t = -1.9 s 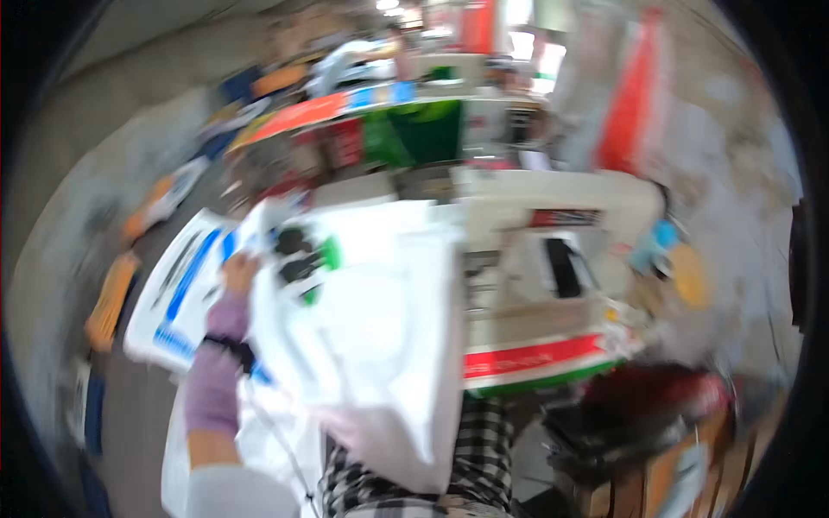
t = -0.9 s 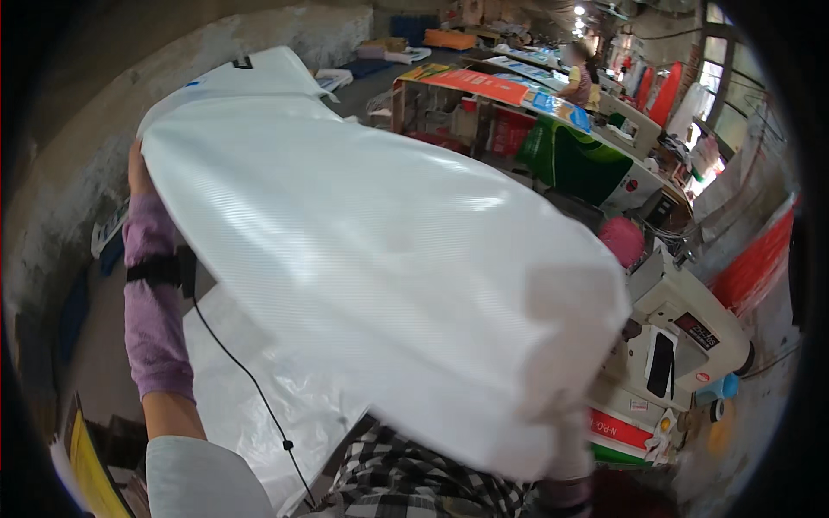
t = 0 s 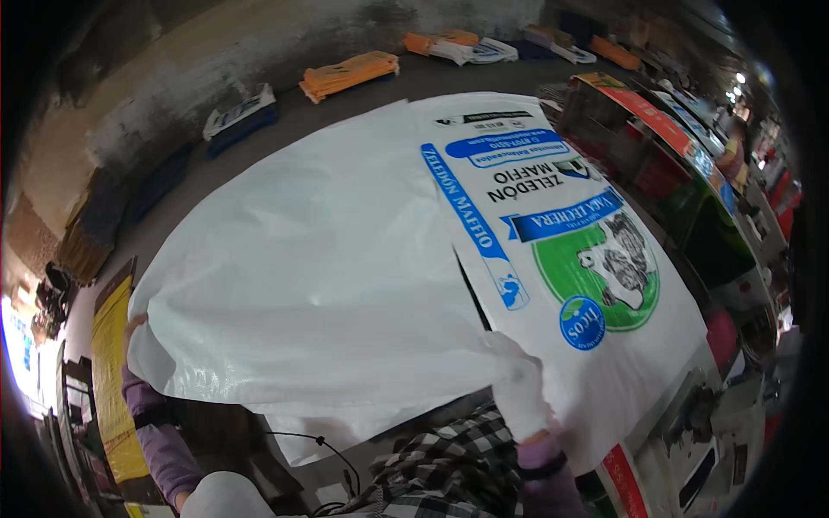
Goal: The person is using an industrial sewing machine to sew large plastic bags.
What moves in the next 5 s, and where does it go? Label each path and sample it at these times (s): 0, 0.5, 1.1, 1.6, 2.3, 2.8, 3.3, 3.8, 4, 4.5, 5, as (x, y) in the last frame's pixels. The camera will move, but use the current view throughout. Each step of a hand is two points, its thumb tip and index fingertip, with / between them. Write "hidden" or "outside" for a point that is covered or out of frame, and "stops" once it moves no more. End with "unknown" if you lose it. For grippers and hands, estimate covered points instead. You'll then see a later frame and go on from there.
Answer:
white woven plastic bag with cow print: (311, 278) (343, 317) (370, 328) (455, 359) stops
white woven plastic bag with cow print: (570, 246) (570, 246) (570, 246) (570, 246) (569, 269) (583, 266) (555, 274) (550, 288) (534, 285) (575, 316) (576, 376)
left hand: (175, 329)/(177, 326) (269, 413)/(275, 414) (284, 429)/(279, 436) (449, 404)/(468, 399) (587, 423)/(585, 422) (589, 416)/(589, 414) (456, 464)/(450, 456) (405, 462)/(402, 457) (398, 357)/(402, 349) (687, 261)/(706, 270) (684, 391)/(685, 401)
right hand: (502, 353)/(495, 341) (497, 374)/(496, 351) (490, 385)/(490, 375) (471, 435)/(470, 426) (613, 479)/(617, 474) (563, 461)/(569, 460) (564, 434)/(568, 421) (671, 427)/(691, 426) (678, 423)/(698, 408) (578, 511)/(592, 498) outside

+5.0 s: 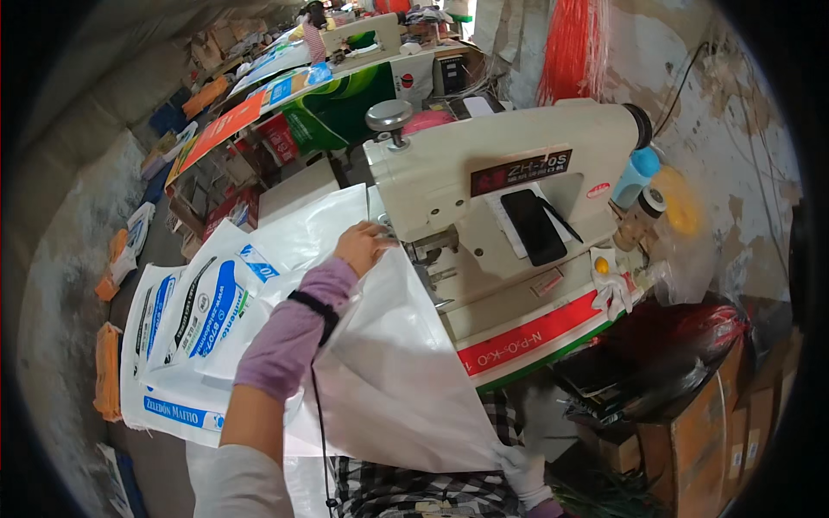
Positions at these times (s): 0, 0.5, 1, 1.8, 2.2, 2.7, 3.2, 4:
white woven plastic bag with cow print: (350, 356) (333, 314) (291, 256) (315, 340) (322, 298) (316, 292) (313, 284) (282, 320)
left hand: (385, 246)/(399, 245) (374, 372)/(388, 323) (244, 309)/(241, 293) outside/(425, 506) (369, 402)/(370, 387) (428, 360)/(456, 348) (384, 349)/(406, 345) (231, 515)/(218, 515)
right hand: (504, 459)/(498, 447) (468, 425)/(462, 409) (427, 318)/(422, 298) (415, 427)/(432, 379) (439, 398)/(444, 355) (421, 361)/(423, 358) (420, 363)/(434, 333) (335, 408)/(319, 380)

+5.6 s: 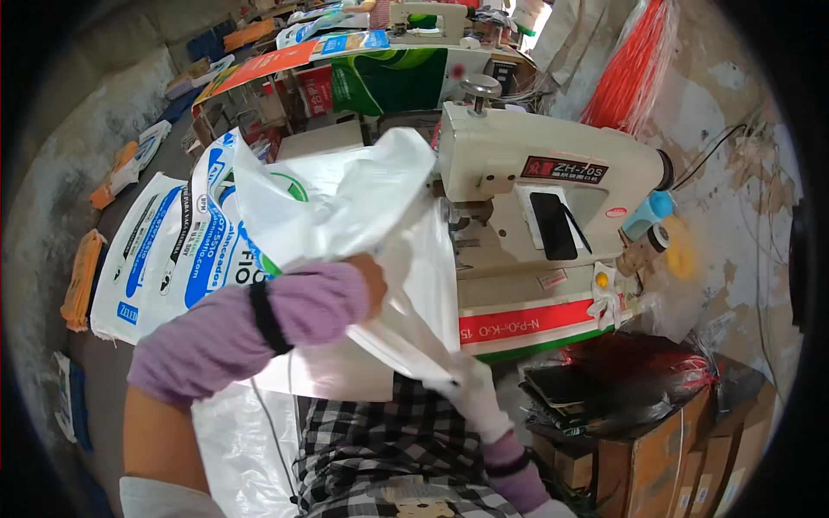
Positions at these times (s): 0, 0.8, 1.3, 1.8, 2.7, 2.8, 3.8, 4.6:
white woven plastic bag with cow print: (337, 227) (291, 295) (255, 269) (129, 377) (175, 446) (175, 453) (155, 472) (195, 459)
left hand: (367, 310)/(362, 307) (240, 187)/(207, 185) (83, 144)/(83, 138) unknown
right hand: (436, 387)/(447, 378) (428, 487)/(433, 480) (486, 400)/(481, 388) (320, 482)/(301, 464) (287, 371)/(275, 361) (290, 375)/(277, 364) (282, 389)/(264, 384) (261, 381)/(242, 374)

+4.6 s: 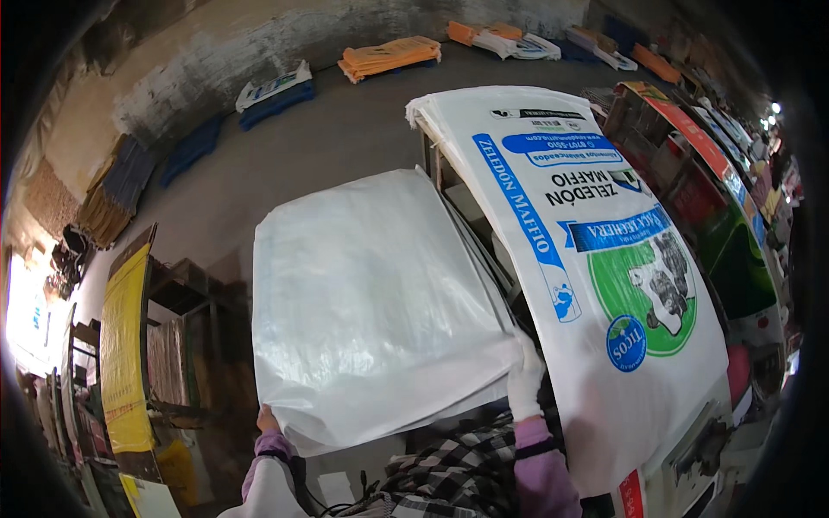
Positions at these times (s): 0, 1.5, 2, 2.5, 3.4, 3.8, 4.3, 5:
white woven plastic bag with cow print: (376, 311) (451, 333) stops
white woven plastic bag with cow print: (609, 259) (609, 259) (609, 259) (609, 259) (609, 259) (609, 259) (609, 259) (644, 306)
right hand: (521, 359)/(519, 336) (528, 408)/(532, 399) (530, 451)/(541, 444) (535, 458)/(544, 449) (544, 462)/(546, 457) (543, 479)/(545, 470) (540, 508)/(544, 502) outside

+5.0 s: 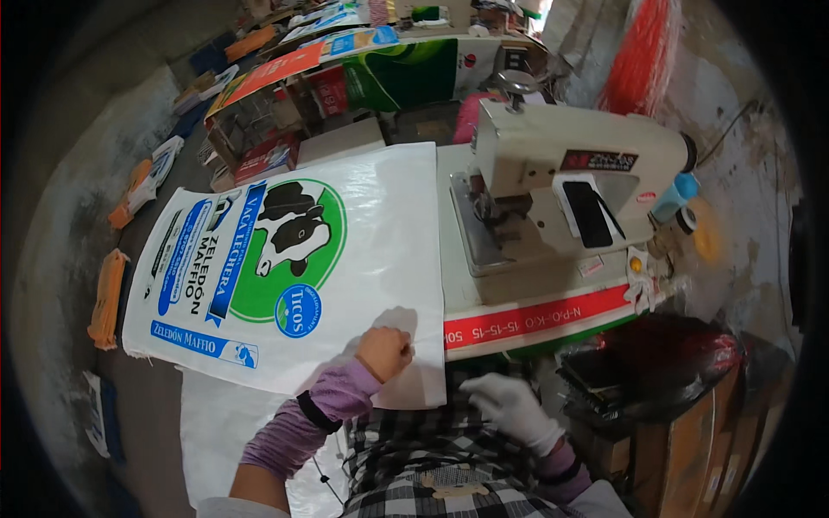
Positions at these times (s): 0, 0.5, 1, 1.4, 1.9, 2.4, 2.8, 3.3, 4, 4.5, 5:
white woven plastic bag with cow print: (291, 265) (283, 266) (280, 261) (265, 265) (255, 294) (285, 291) (267, 280) (270, 269) (284, 275) (272, 283) (272, 282)
left hand: (411, 353)/(401, 348) (380, 342)/(379, 343) (417, 352)/(416, 352) (375, 350)/(375, 347) (382, 428)/(377, 421) (290, 499)/(288, 498) (236, 487)/(237, 478) (205, 181)/(209, 168) (325, 206)/(329, 197) stops
right hand: (475, 400)/(468, 388) (423, 343)/(429, 344) (426, 343)/(426, 350) (431, 353)/(438, 343) (388, 455)/(377, 454) (450, 237)/(470, 209) (467, 213)/(472, 186) (392, 412)/(373, 390) (463, 391)/(460, 379) (469, 392)/(464, 389) (467, 392)/(463, 386)

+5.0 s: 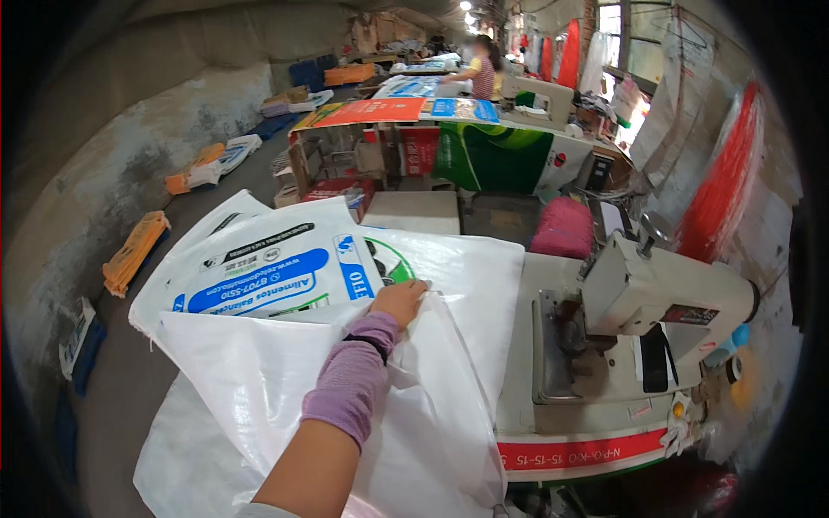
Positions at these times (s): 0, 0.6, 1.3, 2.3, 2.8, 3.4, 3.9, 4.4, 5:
white woven plastic bag with cow print: (330, 363) (335, 374) (370, 386) (427, 392) (434, 412) (460, 414) (435, 329) (469, 356) (443, 444)
left hand: (418, 299)/(423, 287) (416, 298)/(421, 289) (410, 296)/(416, 288) (464, 288)/(472, 287) (514, 318)/(530, 323) (528, 402)/(536, 401) (442, 345)/(484, 337) (466, 372)/(474, 367) outside
right hand: (496, 515)/(494, 509) (495, 517)/(494, 511) (491, 516)/(488, 513) outside outside outside (551, 403)/(552, 389) (560, 428)/(558, 416) (479, 474)/(475, 459)

